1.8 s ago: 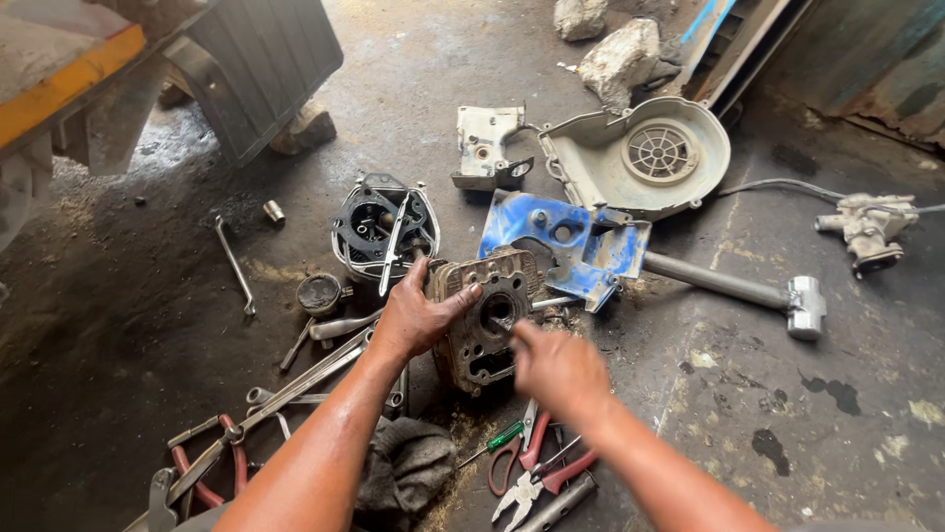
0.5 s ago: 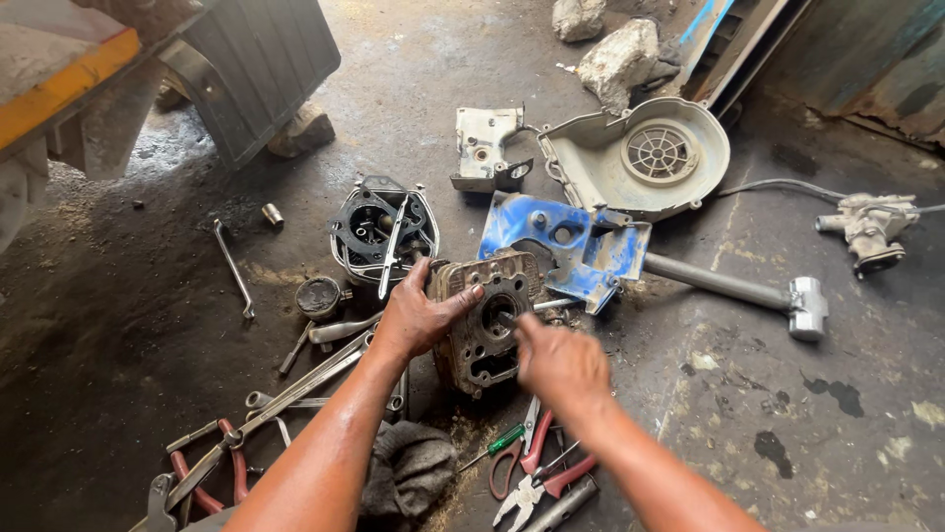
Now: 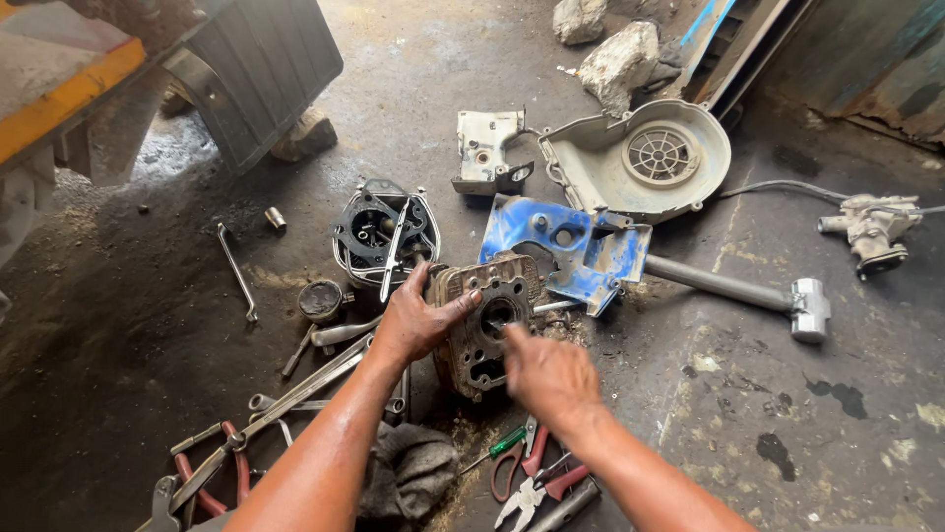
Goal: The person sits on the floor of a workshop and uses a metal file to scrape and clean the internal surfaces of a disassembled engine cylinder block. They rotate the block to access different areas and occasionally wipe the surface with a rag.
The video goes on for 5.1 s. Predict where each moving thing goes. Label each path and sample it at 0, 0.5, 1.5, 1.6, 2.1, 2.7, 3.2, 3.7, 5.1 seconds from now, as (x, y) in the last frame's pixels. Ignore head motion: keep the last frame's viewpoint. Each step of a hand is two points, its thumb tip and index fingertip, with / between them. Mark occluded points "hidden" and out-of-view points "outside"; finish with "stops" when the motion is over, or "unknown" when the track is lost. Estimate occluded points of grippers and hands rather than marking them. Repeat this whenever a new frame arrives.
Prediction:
flat metal file: (502, 328) (502, 331) (511, 335) (504, 334) (510, 335) (506, 338) (522, 310) (506, 331) (517, 324)
left hand: (479, 297)/(428, 260) (478, 298)/(442, 270) (473, 297)/(446, 278) (479, 292)/(444, 265) (470, 297)/(437, 273) (475, 292)/(443, 268) (472, 295)/(436, 266) stops
right hand: (516, 347)/(516, 350) (506, 356)/(511, 350) (525, 351)/(526, 340) (514, 361)/(513, 336) (520, 345)/(520, 338) (509, 348)/(511, 330) (531, 319)/(537, 320) (527, 352)/(525, 343) (533, 336)/(533, 327)

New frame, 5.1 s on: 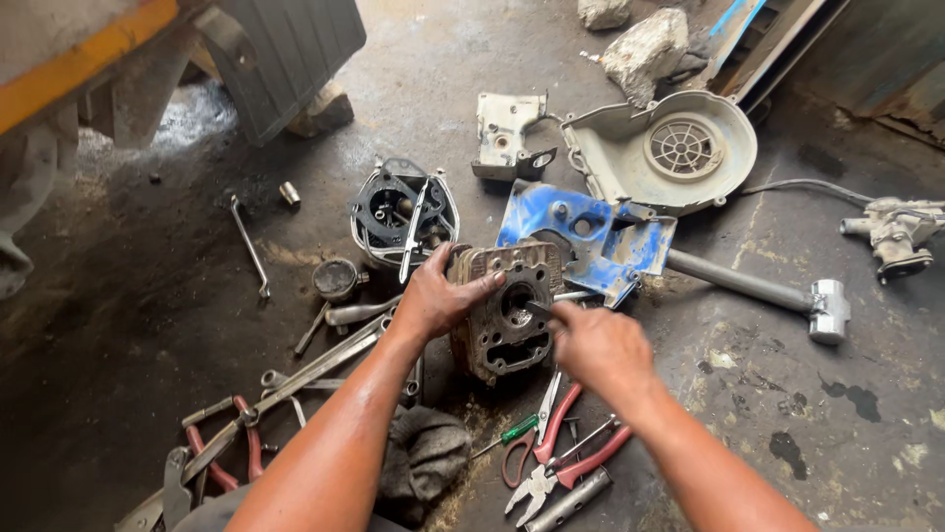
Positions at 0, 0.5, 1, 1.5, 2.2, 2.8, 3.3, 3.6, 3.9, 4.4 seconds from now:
flat metal file: (542, 310) (540, 311) (568, 302) (573, 291) (535, 309) (526, 322) (532, 317) (533, 320) (523, 340) (525, 335)
left hand: (500, 281)/(458, 251) (498, 279)/(468, 259) (503, 289)/(438, 251) (505, 340)/(460, 296) (507, 309)/(458, 260) (501, 309)/(458, 263) (499, 314)/(461, 269) (501, 310)/(465, 267) stops
right hand: (558, 322)/(557, 314) (562, 328)/(558, 319) (559, 312)/(567, 301) (569, 321)/(553, 295) (556, 330)/(545, 306) (547, 351)/(542, 336) (556, 337)/(555, 334) (547, 337)/(549, 327) (525, 355)/(537, 344) (525, 339)/(534, 342)

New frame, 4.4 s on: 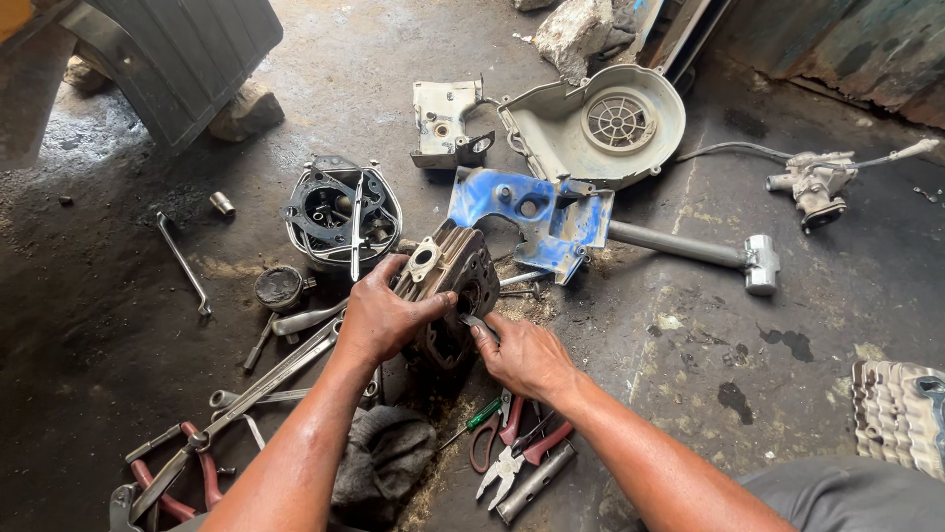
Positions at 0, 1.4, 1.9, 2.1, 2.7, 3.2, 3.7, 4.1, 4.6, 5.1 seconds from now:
flat metal file: (477, 325) (489, 304) (490, 299) (479, 314) (485, 313) (489, 308) (477, 316) (472, 310) (469, 312) (478, 308)
right hand: (476, 329)/(488, 331) (494, 316)/(506, 313) (491, 303)/(503, 308) (485, 325)/(497, 335) (487, 318)/(499, 326) (492, 315)/(497, 318) (479, 317)/(485, 333) (472, 314)/(482, 328) (472, 317)/(478, 329) (540, 288)/(539, 305)

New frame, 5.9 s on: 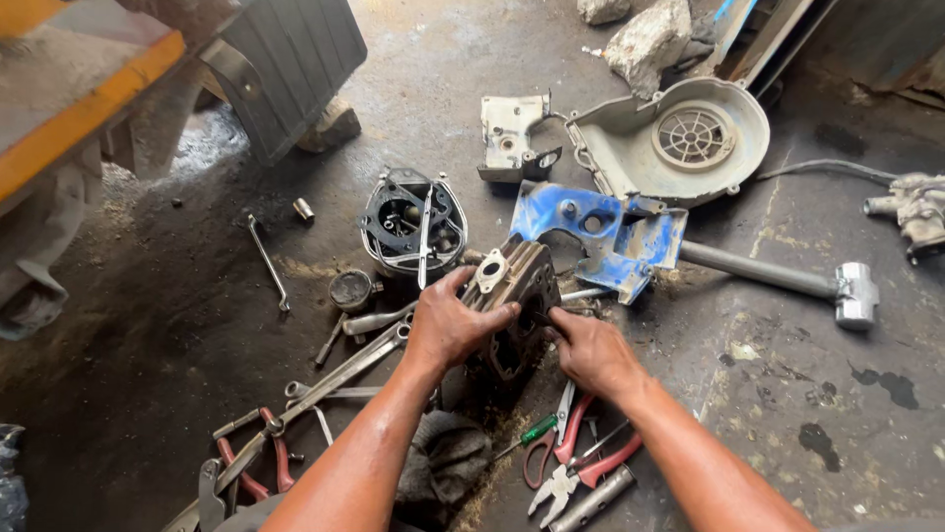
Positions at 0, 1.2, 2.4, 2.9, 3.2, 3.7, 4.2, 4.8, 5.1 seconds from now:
finned metal engine cylinder block: (517, 304) (512, 305) (514, 308) (491, 333) (499, 328) (504, 325) stops
flat metal file: (548, 321) (530, 323) (572, 296) (558, 297) (545, 314) (550, 326) (531, 322) stops
left hand: (512, 313)/(477, 274) (506, 312)/(474, 275) (512, 354)/(459, 308) (447, 292)/(442, 292) (467, 282)/(451, 278) (475, 274)/(449, 269) (489, 288)/(458, 267) stops
right hand: (555, 330)/(550, 319) (532, 336)/(542, 338) (555, 306)/(563, 271) (557, 311)/(550, 297) (560, 322)/(555, 303) (552, 334)/(549, 314) (537, 331)/(545, 324) stops

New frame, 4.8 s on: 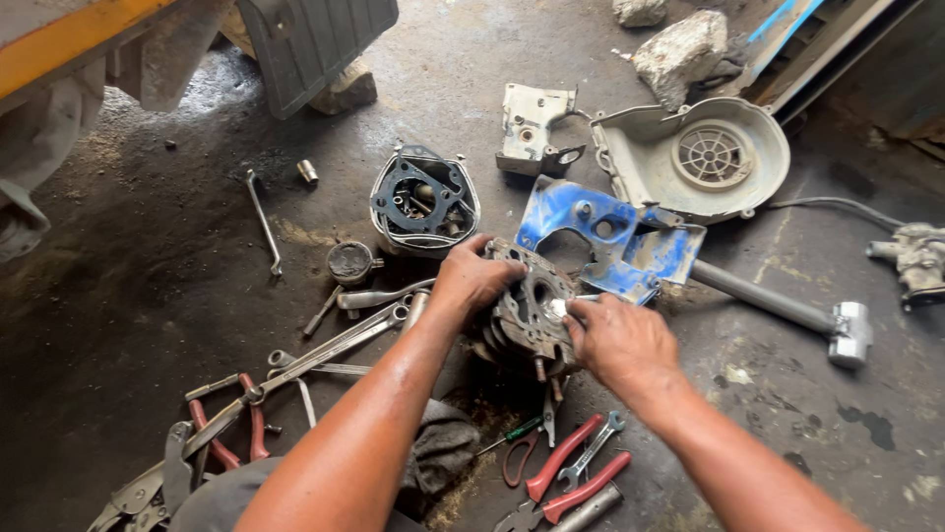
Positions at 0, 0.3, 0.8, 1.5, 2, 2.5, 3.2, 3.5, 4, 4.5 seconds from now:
flat metal file: (561, 307) (559, 310) (557, 313) (582, 314) (580, 312) (578, 310) (564, 321) (565, 318) (574, 303) (567, 315)
left hand: (520, 269)/(489, 239) (517, 272)/(484, 242) (513, 271)/(490, 246) (532, 274)/(439, 242) (522, 284)/(490, 245) (523, 260)/(499, 239) (538, 269)/(515, 241) stops
right hand: (565, 322)/(570, 307) (566, 321)/(566, 313) (559, 323)/(561, 317) (570, 316)/(593, 312) (574, 348)/(590, 342) (588, 318)/(588, 312) (584, 340)/(579, 333) (588, 344)/(583, 336) (589, 317)/(588, 313) (584, 331)/(580, 320)

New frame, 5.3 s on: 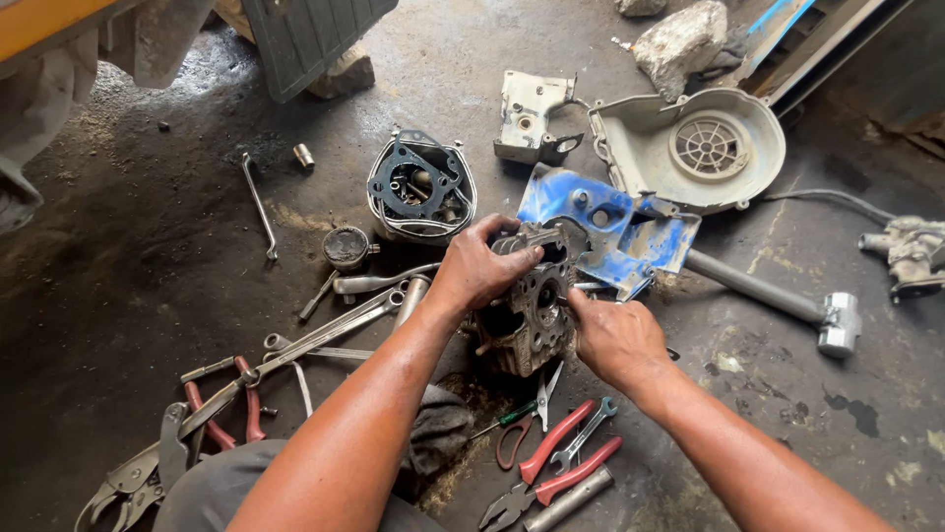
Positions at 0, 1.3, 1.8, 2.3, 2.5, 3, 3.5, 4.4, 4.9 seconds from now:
flat metal file: (563, 300) (565, 303) (568, 295) (569, 291) (567, 290) (574, 319) (592, 339) (590, 321) (569, 299)
right hand: (583, 315)/(575, 304) (576, 311)/(583, 312) (586, 307)/(583, 297) (584, 303)/(582, 292) (584, 302)/(582, 292) (590, 326)/(586, 325) (587, 352)/(594, 326) (595, 325)/(598, 321) (578, 308)/(580, 303)

